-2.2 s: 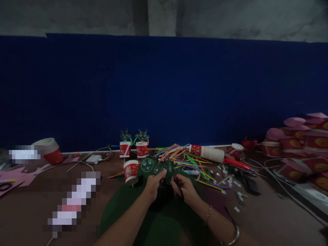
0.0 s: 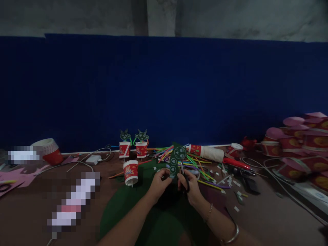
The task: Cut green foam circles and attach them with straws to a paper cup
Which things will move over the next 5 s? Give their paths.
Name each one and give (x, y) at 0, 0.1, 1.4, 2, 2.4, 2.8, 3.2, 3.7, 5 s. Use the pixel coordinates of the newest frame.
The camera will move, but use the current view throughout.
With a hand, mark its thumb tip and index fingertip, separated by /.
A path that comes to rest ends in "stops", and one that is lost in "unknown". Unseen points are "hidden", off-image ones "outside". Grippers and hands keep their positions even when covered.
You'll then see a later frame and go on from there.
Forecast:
black scissors: (183, 175) (183, 175) (172, 181) stops
left hand: (174, 179)/(172, 177) (174, 179)/(172, 177) (167, 171)/(165, 173) stops
right hand: (177, 174)/(180, 177) (177, 174)/(180, 178) (168, 187)/(169, 188) stops

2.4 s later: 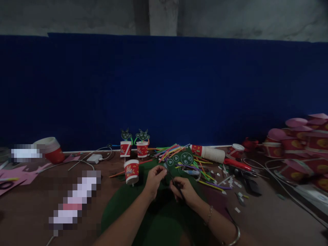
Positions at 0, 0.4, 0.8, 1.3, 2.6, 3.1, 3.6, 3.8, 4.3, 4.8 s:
green foam piece with drawn circles: (178, 159) (178, 159) (179, 159) (179, 158) (179, 160) (179, 163) (180, 165) (180, 166) (178, 172) (178, 171)
right hand: (168, 186)/(171, 189) (167, 186)/(171, 188) (167, 186)/(171, 188) (168, 185)/(171, 187) (167, 185)/(171, 188) (168, 185)/(172, 189) (168, 186)/(171, 189) (168, 186)/(171, 190) (169, 187)/(171, 189) (174, 178)/(173, 177)

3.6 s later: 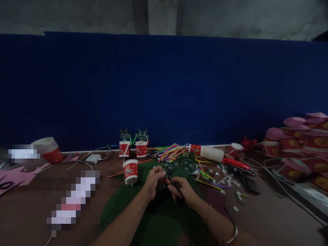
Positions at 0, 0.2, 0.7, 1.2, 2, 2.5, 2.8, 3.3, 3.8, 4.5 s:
green foam piece with drawn circles: (179, 165) (178, 165) (177, 172) (177, 171) (176, 170) (155, 163) (156, 164) (160, 168) (161, 169) (163, 171)
black scissors: (171, 181) (171, 181) (172, 182) (179, 182) (183, 179) (183, 175) (174, 180) (175, 176) stops
left hand: (166, 173)/(162, 174) (166, 173)/(161, 174) (164, 175)/(161, 175) (164, 174)/(160, 174) (168, 183)/(169, 181) (162, 167)/(161, 178) (164, 168)/(163, 177) (168, 171)/(168, 180) (169, 172)/(170, 179) (170, 174)/(173, 184)
right hand: (167, 186)/(170, 189) (167, 186)/(170, 189) (168, 187)/(170, 189) (173, 178)/(172, 177) (173, 178)/(176, 177) (175, 175)/(176, 172) (168, 184)/(169, 184) (170, 182)/(172, 182) (170, 181)/(172, 182) (172, 179)/(173, 181)

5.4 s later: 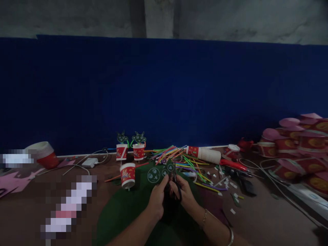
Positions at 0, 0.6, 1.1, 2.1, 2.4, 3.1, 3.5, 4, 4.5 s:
green foam piece with drawn circles: (160, 174) (159, 171) (158, 170) (156, 167) stops
left hand: (169, 176)/(173, 183) (167, 174)/(169, 177) (166, 174)/(168, 177) (162, 172)/(163, 178) (163, 173)/(164, 180) (161, 172)/(159, 180) (159, 172)/(157, 179) stops
right hand: (169, 183)/(172, 186) (169, 181)/(171, 185) (169, 182)/(171, 186) (167, 184)/(170, 187) (167, 183)/(170, 187) (166, 185)/(170, 188) (165, 186)/(170, 189) stops

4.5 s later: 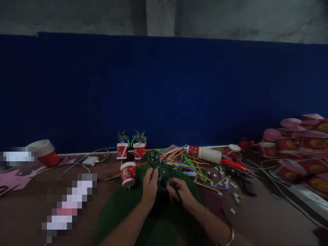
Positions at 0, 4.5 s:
green foam piece with drawn circles: (158, 165) (165, 160)
left hand: (158, 170)/(155, 178) (164, 173)/(162, 178)

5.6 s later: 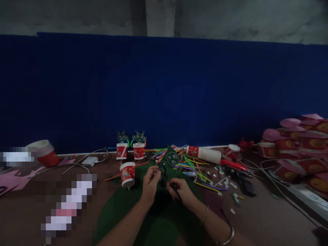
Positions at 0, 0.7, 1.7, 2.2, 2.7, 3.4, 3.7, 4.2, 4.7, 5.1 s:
green foam piece with drawn circles: (168, 162) (170, 165) (170, 171) (171, 173) stops
black scissors: (170, 183) (170, 183) (170, 183) (176, 177) (170, 180) stops
left hand: (160, 171)/(160, 173) (161, 172)/(161, 176) (158, 170)/(159, 174) (168, 179)/(167, 182) (164, 174)/(164, 176) (165, 174)/(165, 177) (165, 174)/(165, 178) (166, 175)/(165, 178) (165, 174)/(165, 175) (163, 173)/(164, 174)
right hand: (165, 188)/(169, 191) (164, 188)/(168, 190) (163, 188)/(168, 190) (170, 179)/(172, 181) (164, 188)/(168, 188) stops

